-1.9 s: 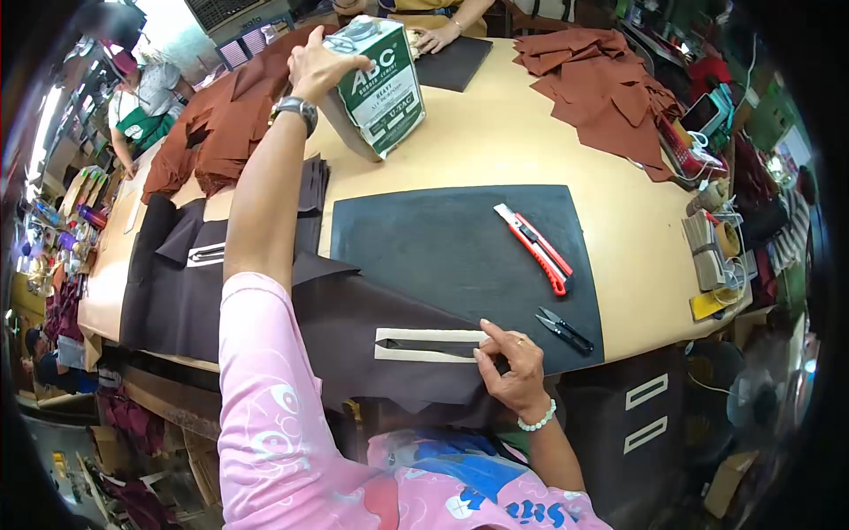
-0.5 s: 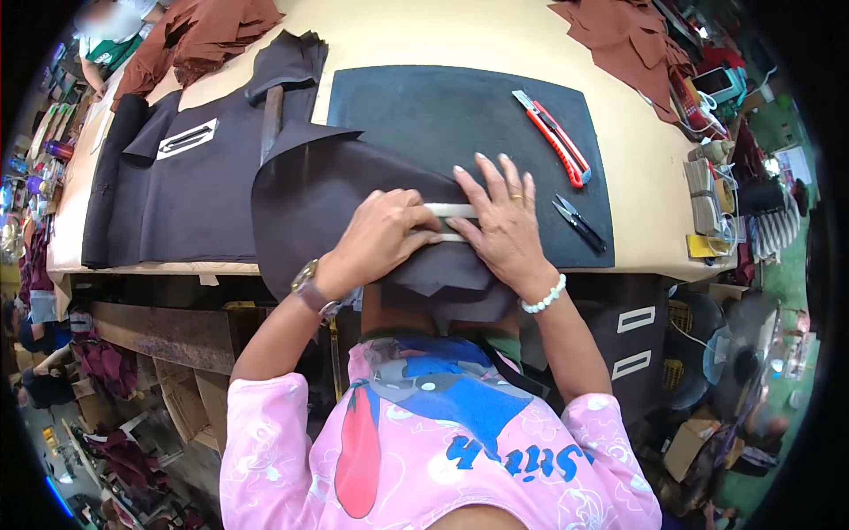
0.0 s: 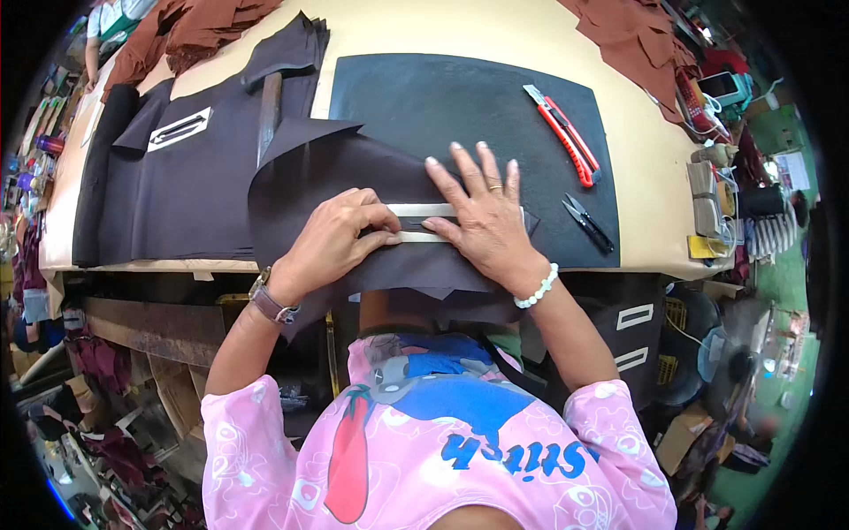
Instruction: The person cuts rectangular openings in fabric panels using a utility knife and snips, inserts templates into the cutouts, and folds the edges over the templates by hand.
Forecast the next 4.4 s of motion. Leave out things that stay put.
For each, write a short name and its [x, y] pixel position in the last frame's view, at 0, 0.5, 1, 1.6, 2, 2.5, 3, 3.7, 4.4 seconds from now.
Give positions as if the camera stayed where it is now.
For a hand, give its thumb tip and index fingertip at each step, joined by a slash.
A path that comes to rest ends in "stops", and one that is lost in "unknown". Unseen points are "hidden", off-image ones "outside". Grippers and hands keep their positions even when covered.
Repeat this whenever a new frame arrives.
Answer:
dark fabric panel with white slot frames: [385, 219] [366, 218] [361, 223] [293, 97] [430, 88] [463, 139] [463, 182] [460, 176] [429, 171]
left hand: [392, 238]/[389, 229] [383, 238]/[370, 211] [378, 247]/[364, 218] [467, 152]/[429, 87] [462, 118]/[489, 88] [475, 176]/[498, 158] [474, 211]/[478, 185] [461, 220]/[463, 207] [408, 245]/[403, 235]
right hand: [431, 224]/[435, 162] [413, 223]/[417, 156] [401, 225]/[402, 150] [495, 28]/[491, 15] [587, 70]/[584, 59] [649, 183]/[656, 165] [525, 216]/[520, 203] [511, 215]/[501, 201] [440, 216]/[442, 163]

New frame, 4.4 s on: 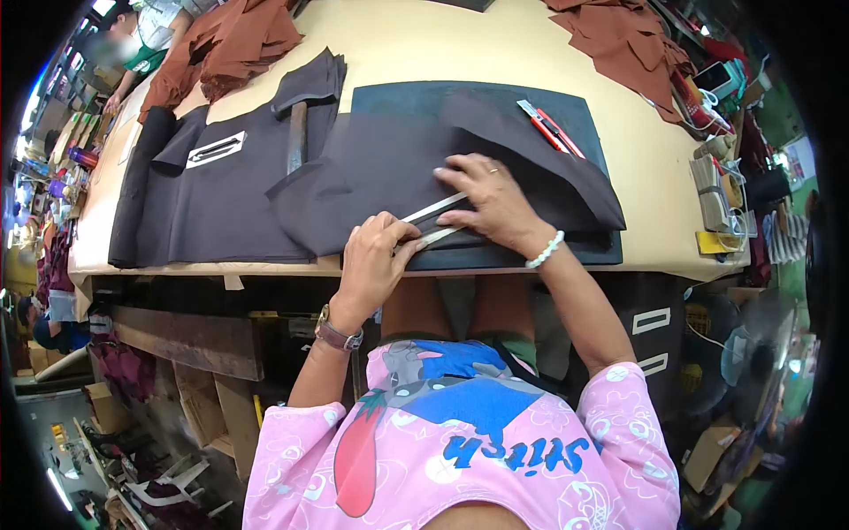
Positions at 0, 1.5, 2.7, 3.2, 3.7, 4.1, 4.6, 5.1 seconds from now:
dark fabric panel with white slot frames: [431, 179] [415, 170] [240, 124] [209, 134] [206, 134] [204, 134] [216, 181] [205, 170]
left hand: [415, 243]/[411, 235] [368, 128]/[360, 120] [179, 44]/[173, 50] [130, 40]/[130, 41] unknown
right hand: [445, 219]/[444, 172] [432, 133]/[429, 102] [312, 24]/outside [327, 113]/[327, 111] unknown

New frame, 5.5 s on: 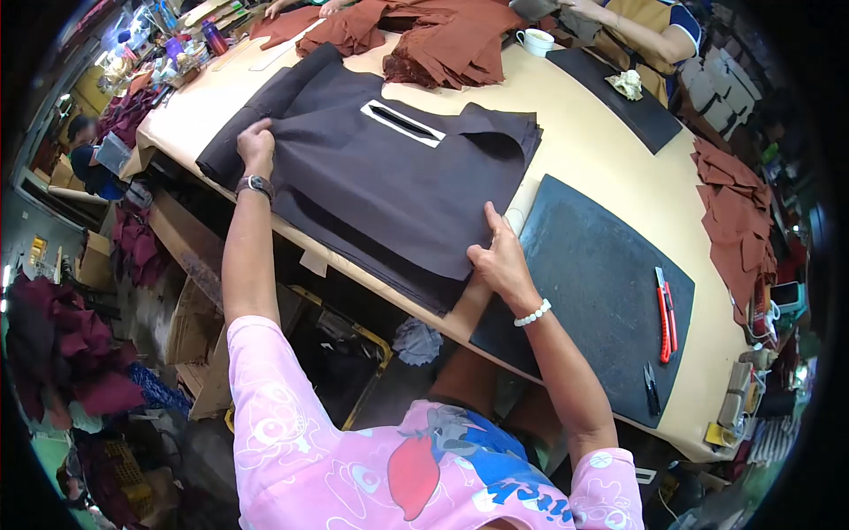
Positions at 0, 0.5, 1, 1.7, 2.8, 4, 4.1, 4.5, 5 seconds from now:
dark fabric panel with white slot frames: [391, 179] [380, 185] [391, 187] [379, 180] [371, 179] stops
hammer: hidden hidden hidden hidden [457, 233] [517, 204] stops
left hand: [264, 137]/[269, 124] [266, 153]/[257, 145] [395, 142]/[375, 124] [418, 148]/[397, 126] [441, 163]/[418, 128] [522, 245]/[521, 207] [575, 318]/[583, 281] [623, 481]/[650, 476] [623, 494]/[628, 491]
right hand: [475, 248]/[494, 205] [462, 258]/[480, 212] [482, 239]/[502, 196] [492, 198]/[519, 180] [449, 226]/[453, 195] [624, 484]/[638, 484] [611, 503]/[621, 504] [607, 493]/[621, 490] [612, 504]/[626, 494]

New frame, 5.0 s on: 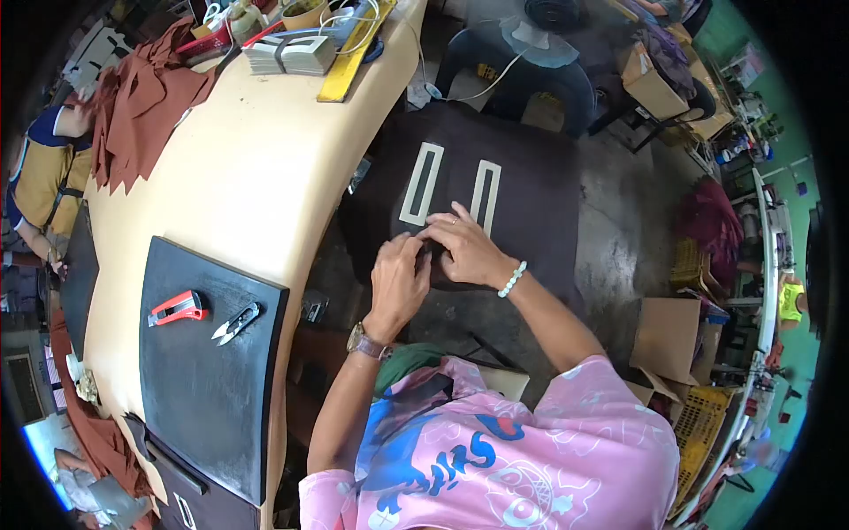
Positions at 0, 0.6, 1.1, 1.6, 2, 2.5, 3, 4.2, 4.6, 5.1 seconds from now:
dark fabric panel with white slot frames: [458, 199] [399, 298] [216, 439] [212, 434] [218, 430] [224, 429] [232, 429] stops
red utility knife: [178, 309] [178, 309] [178, 309] [178, 309] [178, 309] [178, 309] [178, 309] [177, 422] [178, 423] [162, 429]
black thread snips: [237, 323] [237, 323] [237, 323] [237, 323] [237, 323] [213, 366] [215, 359] [215, 359] [215, 359] hidden
left hand: [422, 254]/[417, 247] [264, 383]/[261, 361] [104, 425]/[94, 425] [232, 427]/[196, 428] [262, 408]/[220, 395] [278, 381]/[231, 371] [218, 422]/[185, 424] [212, 422]/[174, 428] stops
right hand: [450, 251]/[431, 235] [497, 204]/[494, 193] [211, 399]/[206, 382] [209, 399]/[201, 377] [232, 313]/[221, 296] [211, 362]/[210, 353] [215, 325]/[207, 312] [187, 419]/[168, 416] [187, 415]/[169, 415] [165, 426]/[159, 419]

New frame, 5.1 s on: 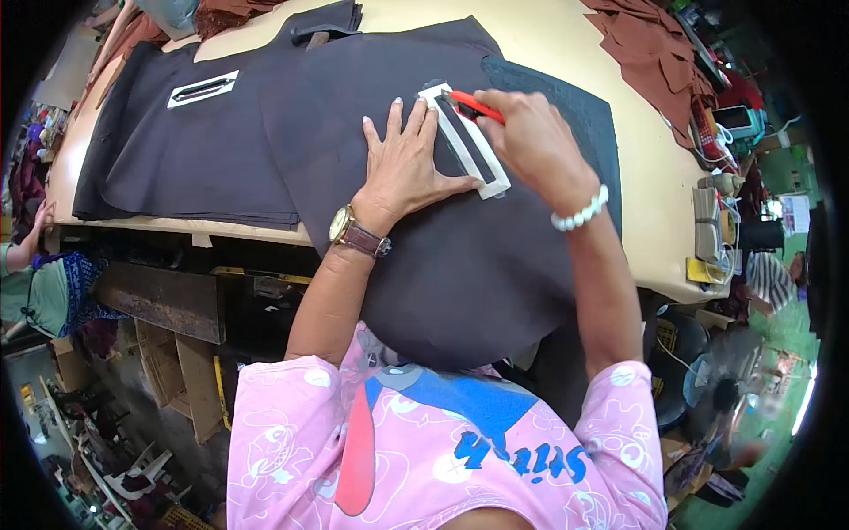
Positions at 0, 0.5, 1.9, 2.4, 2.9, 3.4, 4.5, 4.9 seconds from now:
dark fabric panel with white slot frames: [424, 199] [424, 199] [443, 205] [437, 208] [409, 201] [416, 225] [416, 202] [424, 207]
red utility knife: [480, 109] [485, 112] [608, 167] stops
black thread snips: hidden hidden [595, 223] [577, 215] [477, 161] [500, 186] [493, 193] [506, 187]
left hand: [474, 188]/[429, 104] [474, 188]/[429, 107] [362, 73]/[352, 72] [360, 91]/[356, 107] [414, 148]/[395, 111] [367, 158]/[347, 148] [411, 67]/[397, 73] [416, 115]/[424, 123]
right hand: [489, 118]/[484, 103] [497, 127]/[493, 110] [600, 224]/[612, 207] [578, 216]/[580, 204] [485, 159]/[471, 151] [493, 193]/[491, 175] [490, 195]/[489, 179] [505, 183]/[490, 181]

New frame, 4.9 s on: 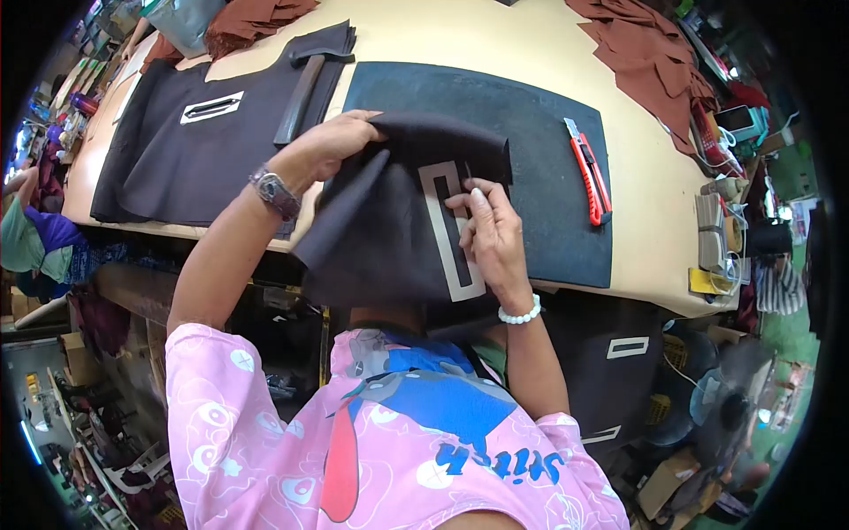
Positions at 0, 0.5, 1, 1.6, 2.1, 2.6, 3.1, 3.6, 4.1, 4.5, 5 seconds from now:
dark fabric panel with white slot frames: [405, 219] [413, 224] [418, 232] [420, 235] [439, 231] [444, 235] [451, 240] [443, 241] [436, 249] [434, 249] [432, 214]
black thread snips: [474, 196] [484, 208] [476, 231] [473, 227] [474, 239] [480, 233] [487, 233] [488, 246] [483, 213] [506, 177] [571, 249]
left hand: [392, 132]/[401, 139] [443, 171]/[437, 167] [448, 177]/[451, 171] [452, 179]/[453, 175] [457, 174]/[459, 174] [467, 181]/[468, 179] [475, 188]/[475, 182] [474, 206]/[483, 197] [441, 207]/[457, 211] [449, 216]/[459, 206] [360, 163]/[334, 107]
right hand: [474, 192]/[463, 192] [492, 197]/[465, 197] [479, 212]/[479, 220] [473, 208]/[478, 212] [487, 227]/[482, 234] [492, 220]/[494, 226] [495, 222]/[498, 227] [497, 247]/[486, 216] [475, 223]/[482, 210] [491, 174]/[493, 179] [549, 250]/[551, 244]

